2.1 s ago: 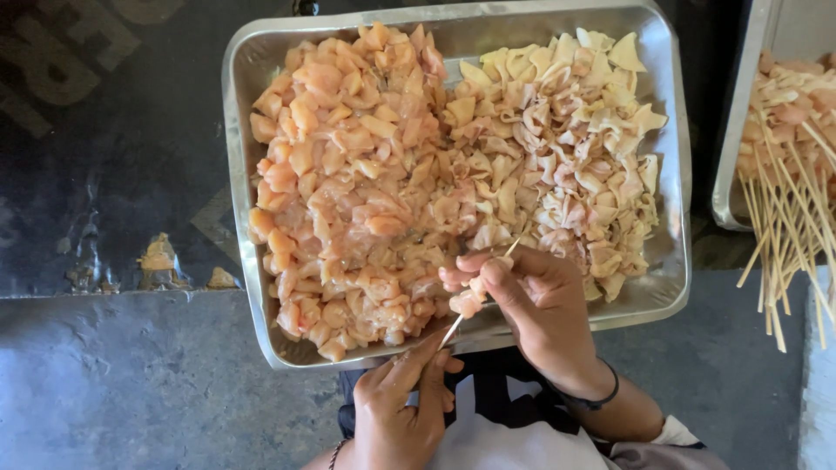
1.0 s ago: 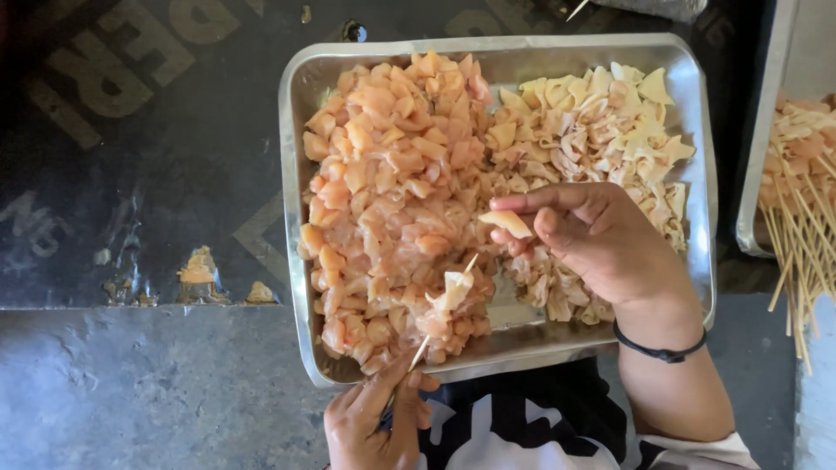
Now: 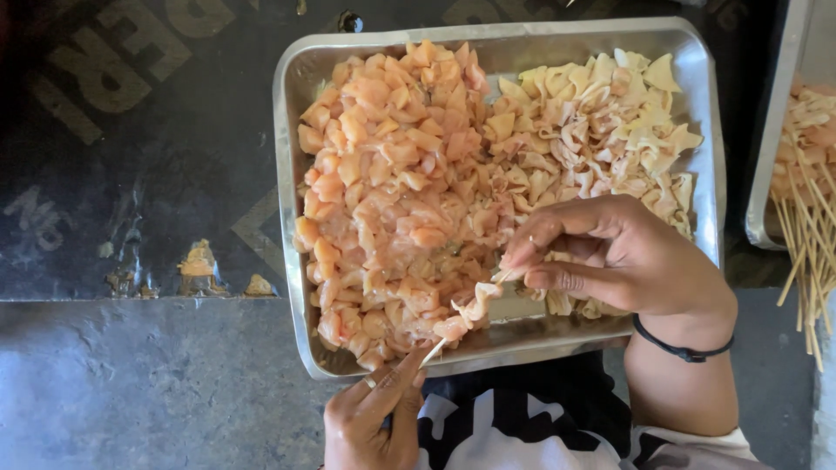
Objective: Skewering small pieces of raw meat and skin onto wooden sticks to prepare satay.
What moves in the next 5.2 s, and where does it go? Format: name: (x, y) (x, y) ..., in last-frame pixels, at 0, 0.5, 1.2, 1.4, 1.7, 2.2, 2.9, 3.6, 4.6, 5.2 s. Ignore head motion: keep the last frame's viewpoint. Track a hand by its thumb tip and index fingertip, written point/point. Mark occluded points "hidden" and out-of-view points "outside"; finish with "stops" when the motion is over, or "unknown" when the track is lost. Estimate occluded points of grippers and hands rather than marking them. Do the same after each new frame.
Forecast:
wooden skewer with meat and skin: (464, 317) (470, 321) (470, 313) (471, 311) (464, 305) (467, 300) (473, 300) (471, 302) (478, 300) (472, 284)
oblong piece of raw chicken: (511, 270) (517, 269) (511, 257) (513, 254) (502, 246) (508, 253) (518, 246) (499, 253) (498, 250) (493, 226)
left hand: (418, 373)/(422, 341) (421, 375)/(428, 342) (430, 372)/(436, 337) (430, 372)/(436, 338) (430, 371)/(432, 341) (429, 366)/(431, 336) (436, 365)/(440, 333) (437, 369)/(441, 339) (448, 375)/(465, 353) (453, 352)/(462, 326)
right hand: (533, 286)/(522, 271) (538, 273)/(522, 252) (520, 261)/(513, 246) (511, 267)/(506, 254) (513, 257)/(500, 248) (547, 256)/(511, 232) (523, 263)/(498, 256) (494, 287)/(477, 260) (506, 266)/(468, 250) (485, 297)/(464, 265)

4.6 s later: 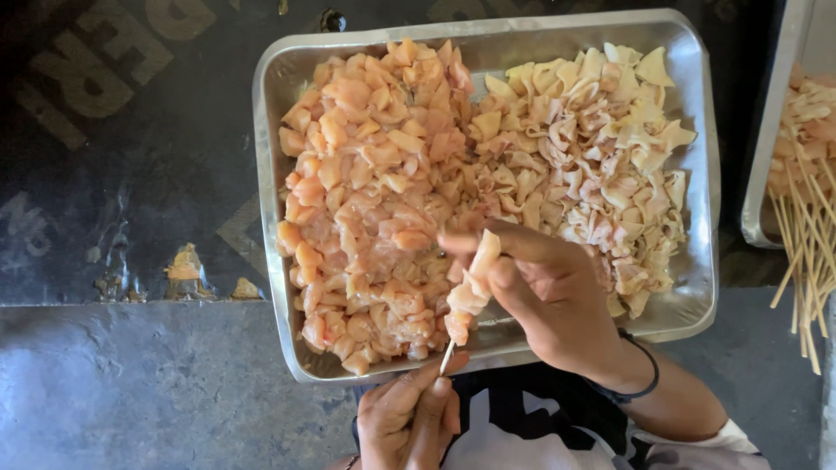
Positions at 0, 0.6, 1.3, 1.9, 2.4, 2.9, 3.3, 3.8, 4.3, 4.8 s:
wooden skewer with meat and skin: (466, 303) (461, 286) (479, 296) (480, 298) (483, 297) (497, 305) (494, 304) (488, 301) stops
oblong piece of raw chicken: (486, 252) (482, 227) (507, 236) (510, 239) (511, 239) (535, 245) (527, 246) (524, 244) stops
left hand: (440, 377)/(458, 355) (445, 354)/(453, 328) (455, 360)/(464, 331) (455, 360)/(463, 334) (455, 362)/(465, 331) (463, 366)/(472, 337) (463, 368)/(475, 336) (459, 361)/(471, 334) stops
right hand: (489, 270)/(453, 253) (471, 301)/(451, 267) (487, 284)/(472, 264) (500, 274)/(477, 259) (509, 270)/(485, 260) (542, 265)/(512, 254) (533, 268)/(506, 256) (504, 284)/(492, 249) (500, 285)/(488, 263) (498, 287)/(488, 271)

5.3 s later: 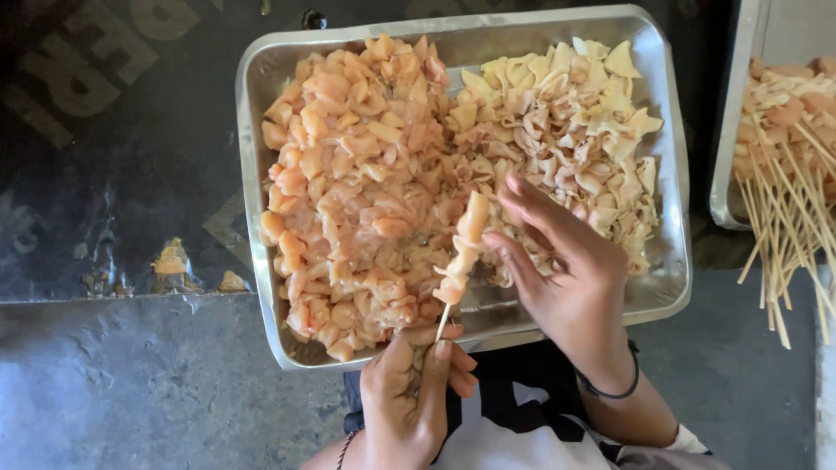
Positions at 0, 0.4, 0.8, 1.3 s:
wooden skewer with meat and skin: (456, 277) (480, 267) (481, 269) (273, 288)
oblong piece of raw chicken: (474, 215) (503, 210) (501, 207) (181, 231)
left hand: (440, 344)/(454, 332) (460, 338)/(471, 328) (464, 337)/(476, 326) (353, 331)/(354, 308)
right hand: (494, 239)/(514, 185) (478, 292)/(467, 269) (498, 263)/(484, 254) (505, 277)/(503, 234)

